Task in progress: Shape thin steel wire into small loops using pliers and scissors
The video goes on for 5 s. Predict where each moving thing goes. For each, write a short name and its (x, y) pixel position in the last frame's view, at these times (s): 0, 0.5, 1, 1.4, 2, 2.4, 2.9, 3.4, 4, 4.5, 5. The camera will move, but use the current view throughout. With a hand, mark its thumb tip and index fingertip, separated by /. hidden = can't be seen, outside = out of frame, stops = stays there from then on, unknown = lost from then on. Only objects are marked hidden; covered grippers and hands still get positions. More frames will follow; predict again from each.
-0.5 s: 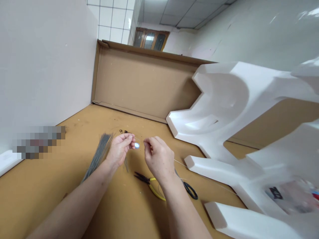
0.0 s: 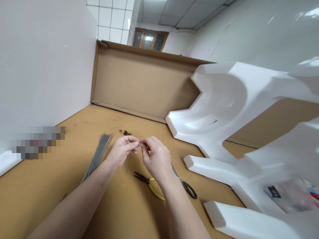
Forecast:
thin steel wire: (140, 141) (142, 143) (142, 143) (141, 143) (141, 143) (141, 143) (141, 143) (138, 144) (147, 146) (151, 144) (151, 144)
left hand: (140, 142)/(137, 141) (134, 136)/(131, 137) (134, 136)/(131, 137) (139, 141)/(136, 140) (135, 138)/(133, 139) (134, 138)/(130, 139) (133, 137)/(129, 138) (137, 140)/(133, 142) (138, 139)/(138, 143) (134, 147)/(137, 147) (135, 147)/(137, 145)
right hand: (143, 142)/(139, 147) (149, 146)/(142, 140) (145, 144)/(143, 146) (145, 144)/(142, 147) (144, 145)/(141, 147) (144, 145)/(141, 147) (144, 145)/(141, 147) (140, 144)/(137, 145) (152, 145)/(147, 148) stops

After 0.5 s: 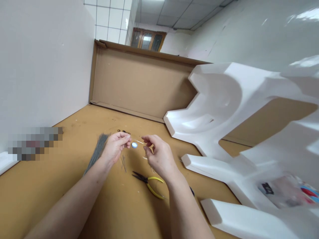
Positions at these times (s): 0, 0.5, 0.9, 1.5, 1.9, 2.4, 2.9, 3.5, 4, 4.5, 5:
thin steel wire: (140, 142) (140, 142) (139, 143) (139, 143) (139, 143) (139, 143) (136, 143) (145, 145) (149, 143) stops
left hand: (132, 135)/(129, 136) (132, 136)/(129, 137) (137, 140)/(134, 140) (133, 137)/(131, 138) (132, 138)/(128, 138) (131, 136)/(127, 138) (135, 140)/(131, 142) (136, 138)/(136, 142) (132, 147)/(135, 147) (133, 147)/(136, 145) (136, 145)/(137, 145)
right hand: (147, 146)/(140, 139) (143, 143)/(141, 146) (143, 144)/(140, 147) (142, 144)/(139, 147) (142, 144)/(139, 147) (142, 144)/(139, 147) (138, 144)/(135, 145) (150, 145)/(145, 147) stops

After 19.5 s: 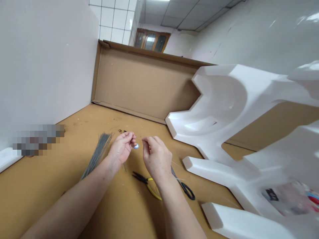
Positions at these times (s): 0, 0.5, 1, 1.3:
left hand: (133, 133)/(132, 134) (133, 135)/(132, 134) (134, 137)/(132, 134) (139, 143)/(138, 139)

